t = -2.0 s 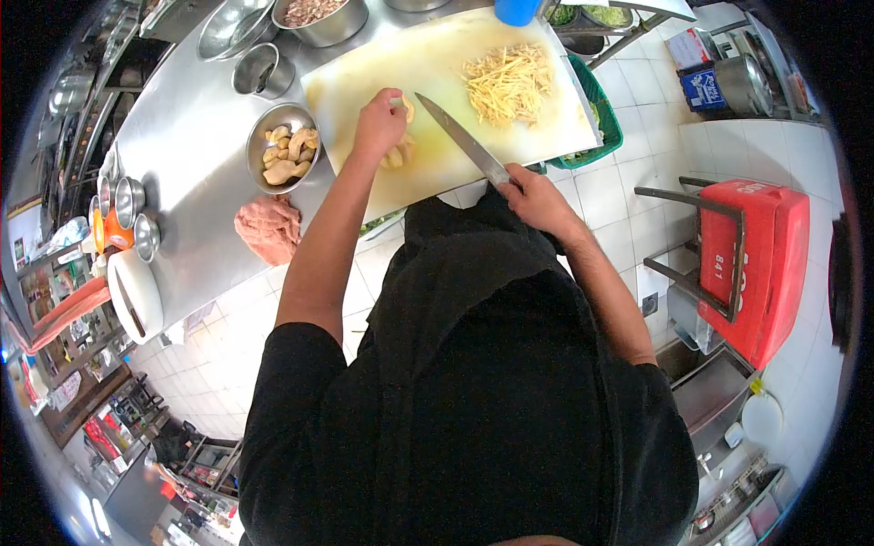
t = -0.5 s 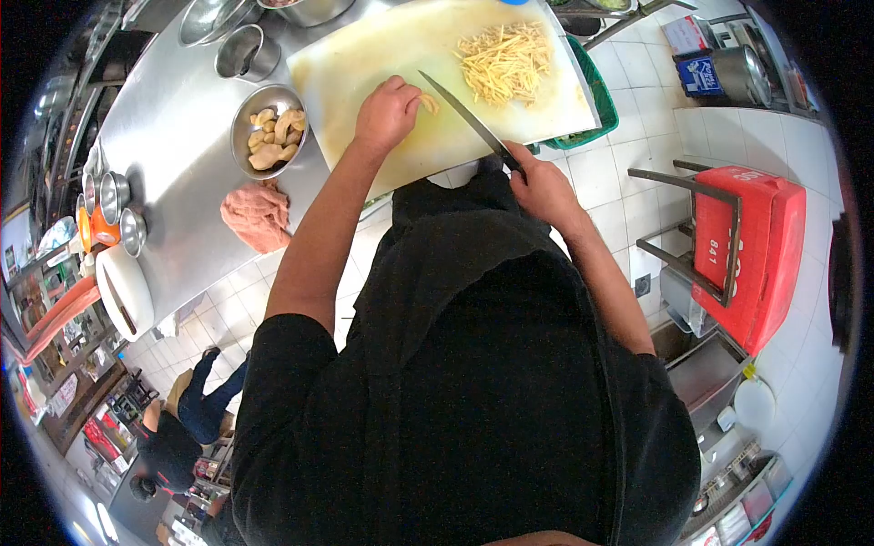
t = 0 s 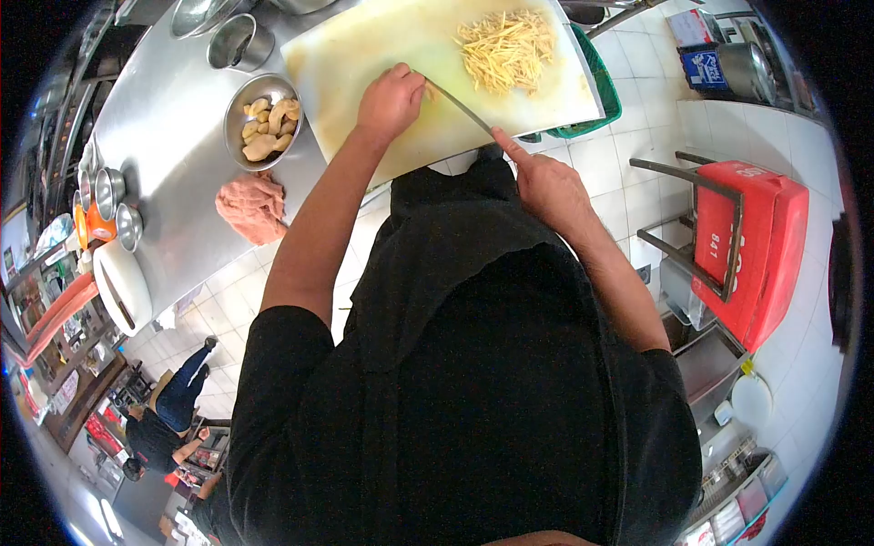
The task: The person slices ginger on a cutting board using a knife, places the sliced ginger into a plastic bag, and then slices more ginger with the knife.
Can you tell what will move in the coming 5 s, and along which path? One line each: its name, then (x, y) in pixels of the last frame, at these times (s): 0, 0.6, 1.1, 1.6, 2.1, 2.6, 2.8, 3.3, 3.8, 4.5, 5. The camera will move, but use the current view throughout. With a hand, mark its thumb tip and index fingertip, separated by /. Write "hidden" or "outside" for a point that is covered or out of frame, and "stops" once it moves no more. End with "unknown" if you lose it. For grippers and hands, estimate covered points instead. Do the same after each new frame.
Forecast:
large kitchen knife with black handle: (478, 120) (473, 117) (471, 119) (466, 118) (464, 119) (460, 112) (461, 110) (458, 110) stops
right hand: (525, 172)/(497, 128) (522, 172)/(492, 125) (513, 166)/(486, 122) (510, 168)/(479, 120) (505, 161)/(478, 120) (507, 163)/(478, 116) (509, 162)/(480, 114) (509, 160)/(474, 111) (502, 163)/(470, 112) (506, 154)/(468, 106) (504, 153)/(469, 104)

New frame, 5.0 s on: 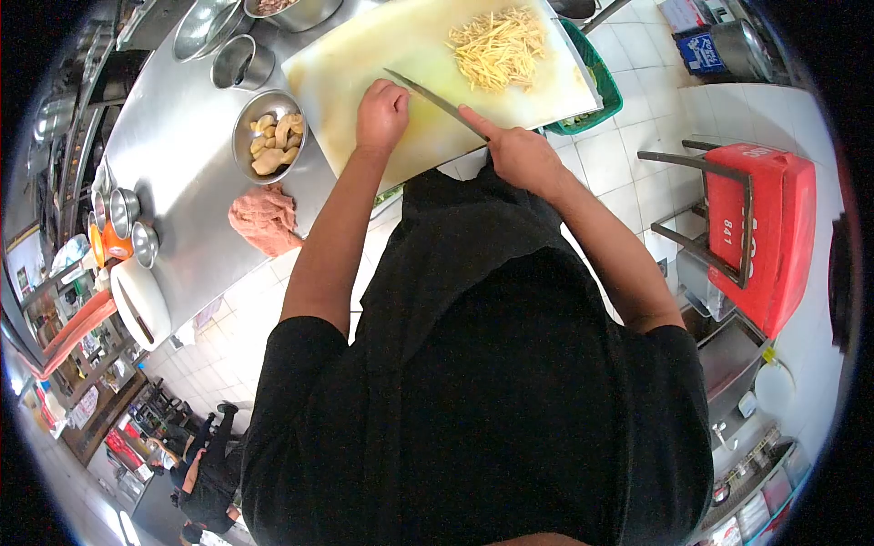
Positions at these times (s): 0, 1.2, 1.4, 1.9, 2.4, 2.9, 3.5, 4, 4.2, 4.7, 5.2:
large kitchen knife with black handle: (449, 109) (495, 68) (512, 74) (565, 95) (507, 124) (451, 117) (449, 113) (447, 118) (446, 118) (440, 124) (455, 108)
stack of ginger slices: (412, 98) (472, 66) (474, 71) hidden hidden hidden hidden hidden hidden hidden hidden
stack of ginger slices: hidden (386, 127) (386, 127) (386, 127) (386, 127) (386, 127) (391, 125) (385, 134) (385, 141) (386, 146) (380, 141)
left hand: (404, 94)/(404, 95) (382, 112)/(379, 95) (414, 108)/(414, 76) (475, 80)/(498, 44) (374, 94)/(380, 69) (357, 134)/(356, 116) (370, 136)/(368, 128) (368, 148)/(364, 147) (366, 164)/(362, 161) (366, 167)/(362, 161) (364, 156)/(366, 150)
right hand: (503, 150)/(464, 105) (540, 128)/(524, 81) (555, 131)/(554, 83) (613, 160)/(631, 130) (549, 180)/(553, 158) (500, 160)/(501, 143) (495, 155)/(493, 137) (494, 162)/(489, 143) (494, 163)/(489, 145) (489, 166)/(483, 150) (504, 155)/(498, 137)

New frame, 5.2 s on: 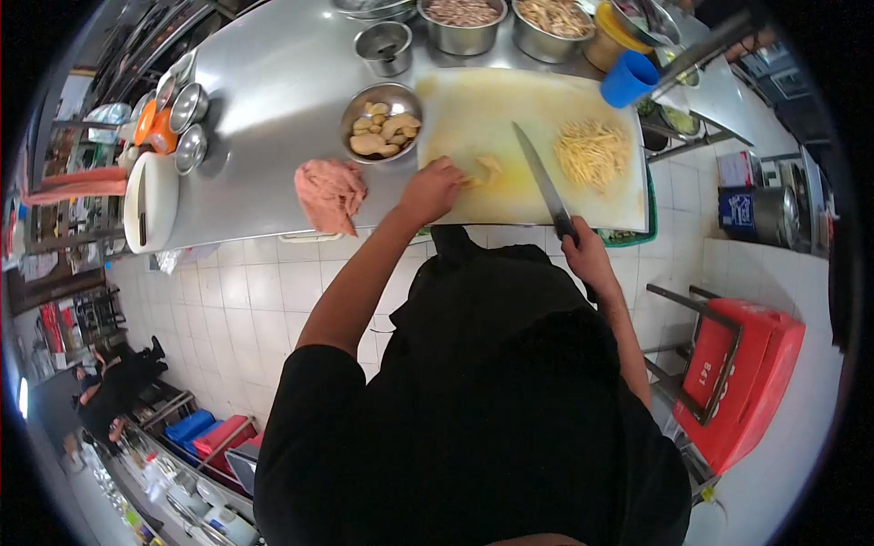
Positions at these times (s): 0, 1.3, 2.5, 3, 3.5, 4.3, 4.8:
large kitchen knife with black handle: (545, 184) (571, 209) (573, 223) (569, 218) (577, 225) (566, 210) (562, 208)
stack of ginger slices: (470, 180) (539, 197) stops
left hand: (457, 185)/(460, 181) (536, 198)/(540, 193) stops
right hand: (566, 238)/(566, 222) (595, 259)/(594, 232) (602, 277)/(587, 237) (597, 267)/(583, 227) (609, 281)/(594, 240) (595, 262)/(580, 219) (592, 263)/(579, 218)

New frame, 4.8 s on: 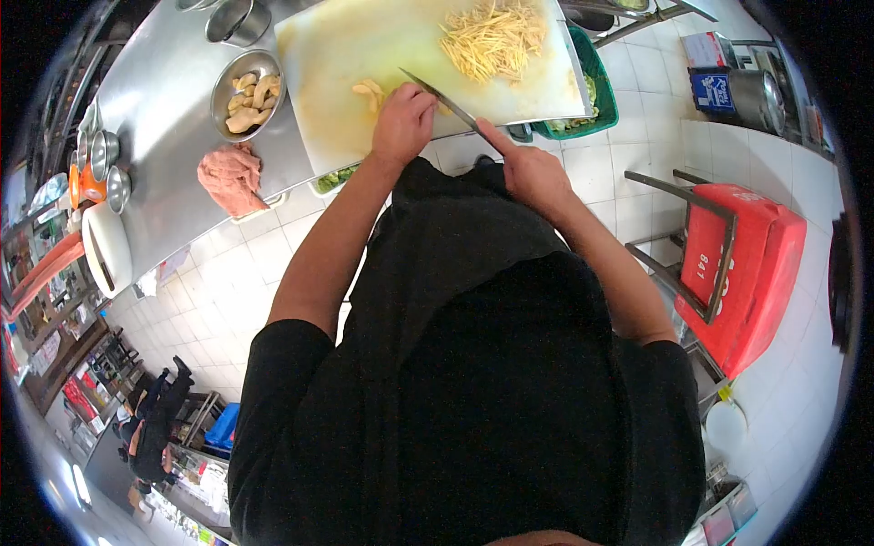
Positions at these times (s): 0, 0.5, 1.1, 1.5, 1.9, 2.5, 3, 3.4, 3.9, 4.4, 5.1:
right hand: (516, 166)/(484, 118) (520, 172)/(488, 128) (517, 175)/(480, 126) (534, 183)/(494, 132) (521, 172)/(484, 122) (523, 179)/(486, 125) (515, 170)/(480, 121) (510, 169)/(474, 117) (508, 170)/(473, 119) stops

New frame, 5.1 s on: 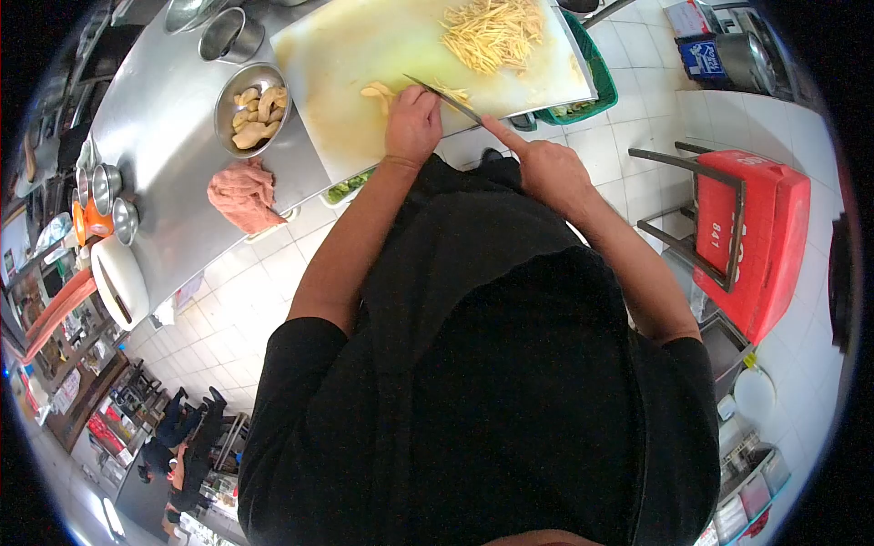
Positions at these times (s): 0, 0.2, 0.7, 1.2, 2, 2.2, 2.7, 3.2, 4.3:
large kitchen knife with black handle: (466, 111) (460, 106) (456, 106) (461, 103) (468, 111) (467, 114) (462, 103) (465, 104) (445, 100)
right hand: (529, 164)/(487, 116) (517, 154)/(478, 107) (507, 153)/(475, 105) (525, 160)/(480, 108) (515, 178)/(490, 118) (510, 181)/(487, 122) (508, 163)/(480, 106) (518, 167)/(487, 111) (506, 153)/(463, 108)

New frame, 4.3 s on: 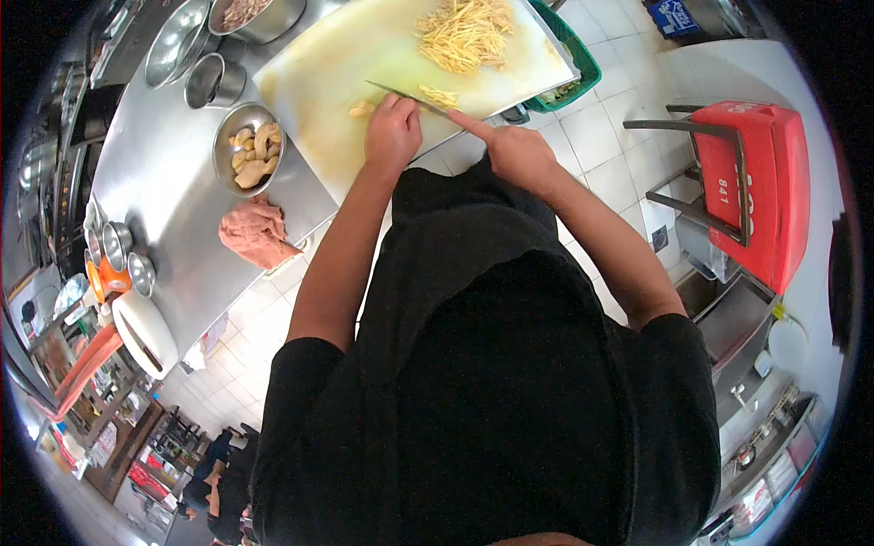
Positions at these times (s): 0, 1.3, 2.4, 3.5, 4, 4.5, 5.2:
large kitchen knife with black handle: (433, 108) (443, 118) (557, 52) (643, 66) (632, 45) (544, 64) (327, 135)
stack of ginger slices: (436, 98) (436, 100) (456, 37) (481, 47) hidden hidden hidden
left hand: (415, 109)/(414, 110) (413, 112)/(412, 113) (479, 73)/(487, 34) (475, 73)/(470, 29) (488, 71)/(486, 25) (447, 116)/(424, 78) (361, 341)/(346, 339)
right hand: (501, 148)/(451, 112) (489, 168)/(448, 118) (555, 88)/(527, 41) (667, 118)/(657, 79) (654, 87)/(647, 73) (582, 117)/(573, 95) (380, 167)/(368, 148)

